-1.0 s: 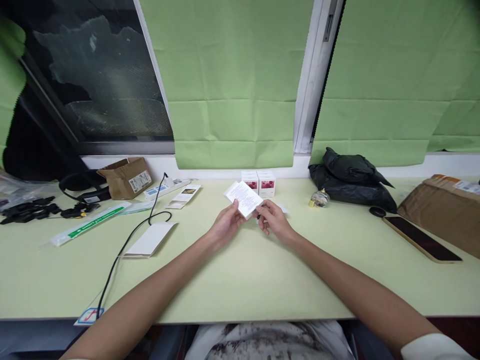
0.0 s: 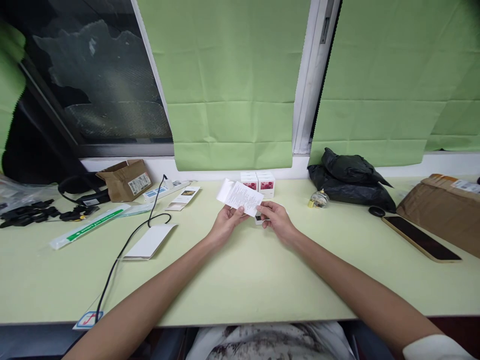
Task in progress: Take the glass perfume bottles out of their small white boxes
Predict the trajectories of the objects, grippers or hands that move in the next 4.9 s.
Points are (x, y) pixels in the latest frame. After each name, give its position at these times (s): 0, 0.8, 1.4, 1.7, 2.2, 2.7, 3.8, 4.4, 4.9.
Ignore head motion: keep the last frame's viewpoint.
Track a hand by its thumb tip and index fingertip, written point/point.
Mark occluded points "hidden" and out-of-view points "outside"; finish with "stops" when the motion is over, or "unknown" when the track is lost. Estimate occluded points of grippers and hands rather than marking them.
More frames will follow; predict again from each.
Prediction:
flattened white perfume carton: (241, 197) (245, 197) (250, 203) (248, 203) (245, 202) (227, 198) (217, 194) (189, 191) (194, 192)
left hand: (244, 208)/(243, 197) (240, 202)/(244, 198) (243, 204)/(250, 207) (242, 203)/(248, 204) (237, 201)/(242, 201) (234, 204)/(235, 198) (209, 189)/(209, 186) (185, 188)/(180, 191) (200, 195)/(185, 190)
right hand: (258, 207)/(258, 207) (257, 206)/(258, 202) (262, 213)/(267, 204) (258, 213)/(261, 205) (243, 228)/(245, 211) (251, 216)/(250, 203) (268, 202)/(268, 196) (265, 207)/(262, 200) (264, 208)/(261, 201)

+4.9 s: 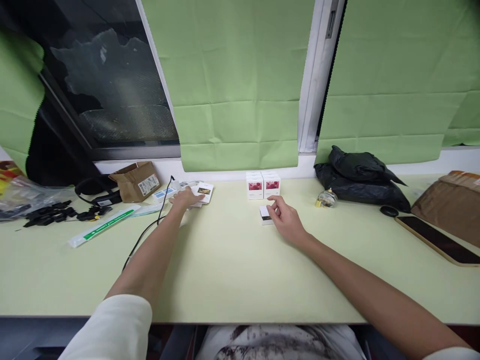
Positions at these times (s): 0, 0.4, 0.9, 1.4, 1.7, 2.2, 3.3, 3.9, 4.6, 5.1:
white cardboard box liner: (267, 214) (266, 215) (267, 214) (270, 214) (271, 214) (268, 214) (261, 215) (252, 212) (252, 212) (244, 203)
round glass perfume bottle: hidden hidden hidden hidden hidden (262, 217) (258, 224) (268, 207) (281, 207) (279, 206)
small gold perfume cap: hidden hidden hidden hidden hidden (275, 212) (271, 223) (280, 202) (287, 199) (283, 196)
left hand: (207, 195)/(192, 190) (195, 195)/(186, 190) (202, 195)/(191, 189) (253, 214)/(250, 202) (267, 231)/(266, 209) (256, 211)/(255, 209) (250, 212)/(253, 206) (239, 207)/(240, 208) (243, 212)/(242, 204) (233, 200)/(235, 192)
right hand: (271, 208)/(268, 201) (269, 209)/(267, 204) (270, 208)/(267, 204) (283, 204)/(280, 201) (285, 203)/(285, 202) (284, 200)/(281, 200) (260, 234)/(259, 216) (269, 212)/(270, 202) (281, 206)/(282, 197) (275, 202)/(278, 193)

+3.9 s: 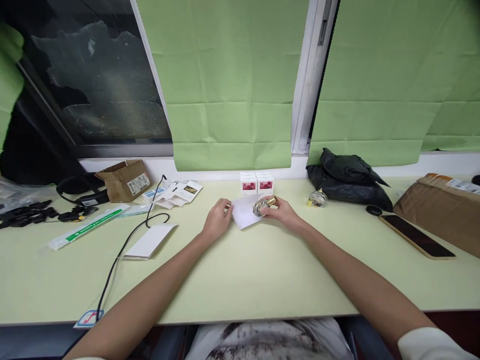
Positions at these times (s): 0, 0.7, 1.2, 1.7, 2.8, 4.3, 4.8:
white cardboard box liner: (245, 211) (245, 212) (238, 202) (258, 207) (246, 208) (162, 235) (169, 236)
round glass perfume bottle: (261, 207) (274, 207) (271, 206) hidden hidden (273, 208) (273, 208)
left hand: (232, 207)/(233, 208) (236, 212)/(235, 204) (226, 200)/(229, 192) (243, 214)/(242, 198) (244, 207)/(241, 205) (158, 230)/(150, 234) (168, 234)/(147, 232)
right hand: (262, 211)/(263, 202) (273, 206)/(275, 197) (268, 202)/(270, 194) (269, 199)/(255, 196) (254, 212)/(261, 197) (252, 215)/(252, 219) (251, 216)/(251, 220)

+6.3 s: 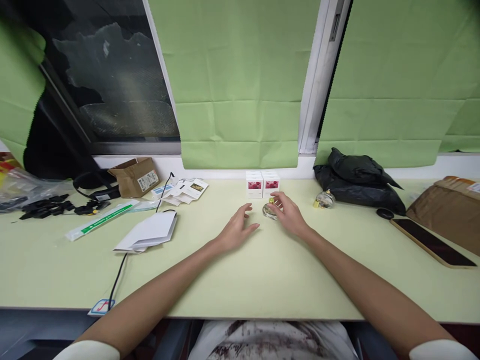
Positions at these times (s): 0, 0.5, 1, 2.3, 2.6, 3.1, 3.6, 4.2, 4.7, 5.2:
round glass perfume bottle: (270, 210) (257, 224) (257, 223) (256, 225) (256, 224) (299, 224) (345, 209) stops
small gold perfume cap: (272, 200) (259, 212) (272, 212) stops
left hand: (259, 224)/(253, 205) (263, 229)/(258, 229) (262, 228)/(259, 226) (257, 236)/(253, 223) (241, 216)/(250, 218) (236, 209)/(245, 216) (242, 213)/(248, 219) stops
right hand: (271, 205)/(271, 196) (258, 214)/(254, 211) (271, 217)/(269, 213) (262, 214)/(260, 206) (255, 229)/(256, 209) (300, 226)/(297, 214) (342, 207)/(348, 202) (346, 194)/(354, 194) (346, 199)/(351, 198) (345, 198)/(351, 200)

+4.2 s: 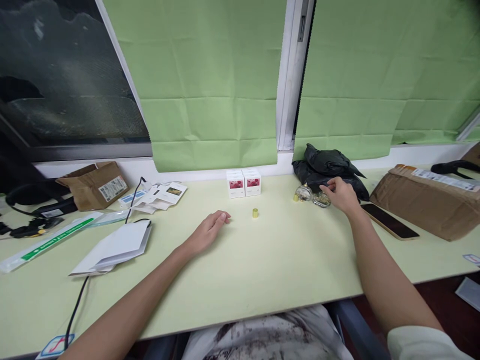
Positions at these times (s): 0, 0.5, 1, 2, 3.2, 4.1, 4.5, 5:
round glass perfume bottle: (304, 192) (304, 192) (304, 192) (303, 192) (295, 188) (303, 190) stops
right hand: (321, 187)/(328, 186) (321, 191)/(325, 190) (320, 190)/(326, 192) (309, 183)/(309, 181) (297, 181)/(294, 181) (310, 176)/(309, 176) (320, 183)/(327, 177) (324, 188)/(327, 190)

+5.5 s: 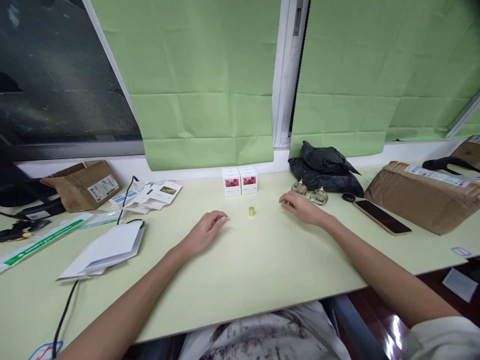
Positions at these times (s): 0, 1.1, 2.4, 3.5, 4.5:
small gold perfume cap: (251, 211) (252, 211) (310, 199) stops
left hand: (225, 219)/(228, 220) (225, 220)/(228, 220) (225, 222)/(228, 221) (226, 221)/(228, 222) (235, 186)/(234, 178)
right hand: (284, 203)/(282, 204) (253, 208)/(254, 211) (313, 201)/(314, 201) (318, 194)/(320, 194) (305, 203)/(302, 195)

